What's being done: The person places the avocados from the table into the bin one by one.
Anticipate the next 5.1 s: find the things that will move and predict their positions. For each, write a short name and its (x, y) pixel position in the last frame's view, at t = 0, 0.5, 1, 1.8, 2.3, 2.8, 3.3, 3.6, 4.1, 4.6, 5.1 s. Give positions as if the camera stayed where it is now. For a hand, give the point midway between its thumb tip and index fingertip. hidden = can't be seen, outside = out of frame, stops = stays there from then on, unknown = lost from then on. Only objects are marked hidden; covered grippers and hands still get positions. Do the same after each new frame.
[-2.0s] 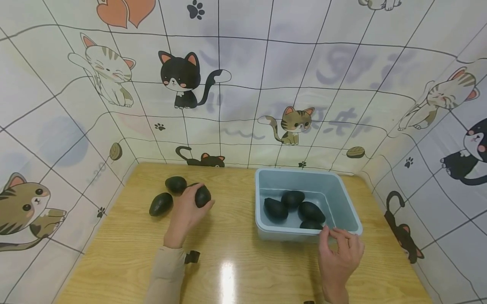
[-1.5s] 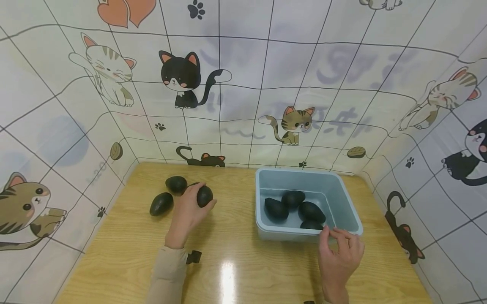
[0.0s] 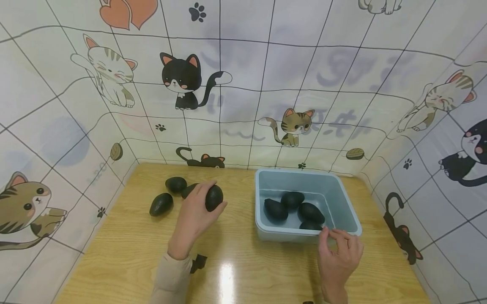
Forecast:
dark green avocado: (214, 198) (222, 198) (231, 200) (242, 199) (246, 198) (252, 195) (260, 195) (268, 199) (274, 201) (281, 203) (281, 220)
left hand: (224, 192) (233, 193) (242, 195) (252, 194) (257, 193) (263, 190) (271, 192) (280, 196) (286, 198) (293, 200) (290, 199)

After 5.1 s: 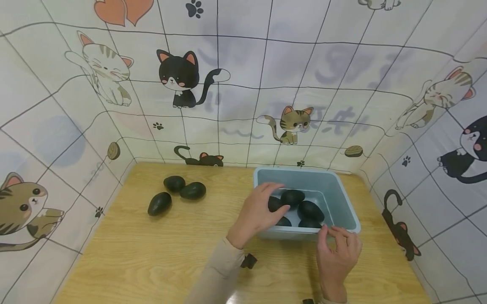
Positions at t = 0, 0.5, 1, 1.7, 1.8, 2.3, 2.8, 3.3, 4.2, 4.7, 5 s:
left hand: (289, 197) (277, 196) (268, 198) (260, 198) (259, 197) (255, 198) (250, 198) (247, 198) (239, 197) (233, 197) (231, 198)

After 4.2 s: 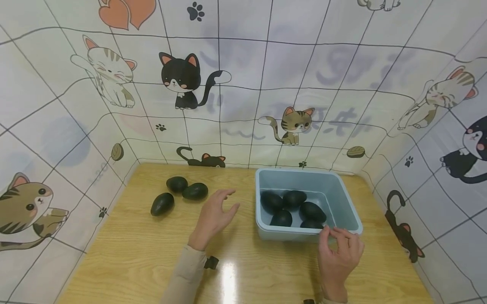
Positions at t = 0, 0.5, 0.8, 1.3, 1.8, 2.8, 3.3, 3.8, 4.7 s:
left hand: (240, 197) (235, 198) (232, 198) (229, 197) (223, 195) (214, 195) (203, 195) (193, 194) (179, 193)

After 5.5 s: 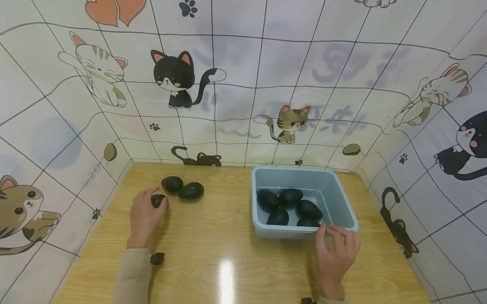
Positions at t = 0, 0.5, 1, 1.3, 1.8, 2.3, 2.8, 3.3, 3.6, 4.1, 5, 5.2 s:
dark green avocado: (157, 202) (156, 202) (156, 205) (156, 205) (159, 205) (161, 205) (164, 202) (165, 200) (165, 200) (166, 199) (175, 196) (176, 196)
left hand: (165, 193) (162, 198) (162, 201) (162, 202) (166, 203) (167, 201) (170, 198) (173, 196) (173, 195) (174, 194) (184, 191) (186, 191)

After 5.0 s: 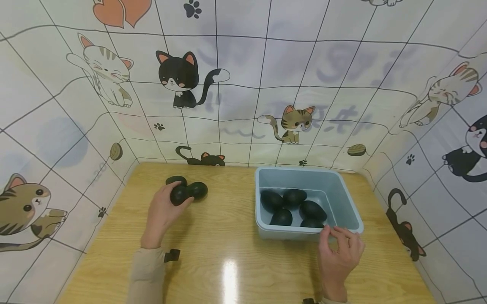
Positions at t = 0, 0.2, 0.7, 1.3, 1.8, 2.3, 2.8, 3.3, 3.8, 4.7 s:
dark green avocado: (179, 195) (180, 195) (185, 194) (197, 194) (199, 194) (204, 194) (211, 195) (219, 194) (228, 194) (251, 197)
left hand: (188, 191) (190, 190) (195, 190) (207, 190) (210, 190) (215, 190) (222, 191) (230, 191) (239, 191) (263, 195)

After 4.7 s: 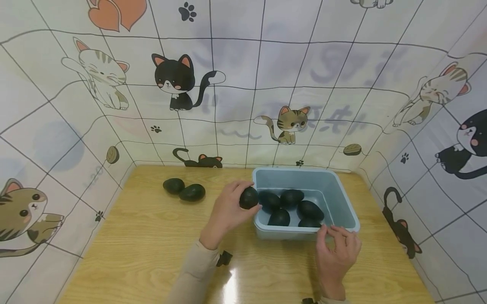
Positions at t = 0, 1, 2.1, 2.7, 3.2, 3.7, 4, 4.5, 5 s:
dark green avocado: (248, 198) (268, 202) (283, 205) (287, 217) stops
left hand: (260, 195) (279, 200) (293, 203) (287, 203) (277, 198) (271, 196) (267, 194) (259, 193) (256, 194)

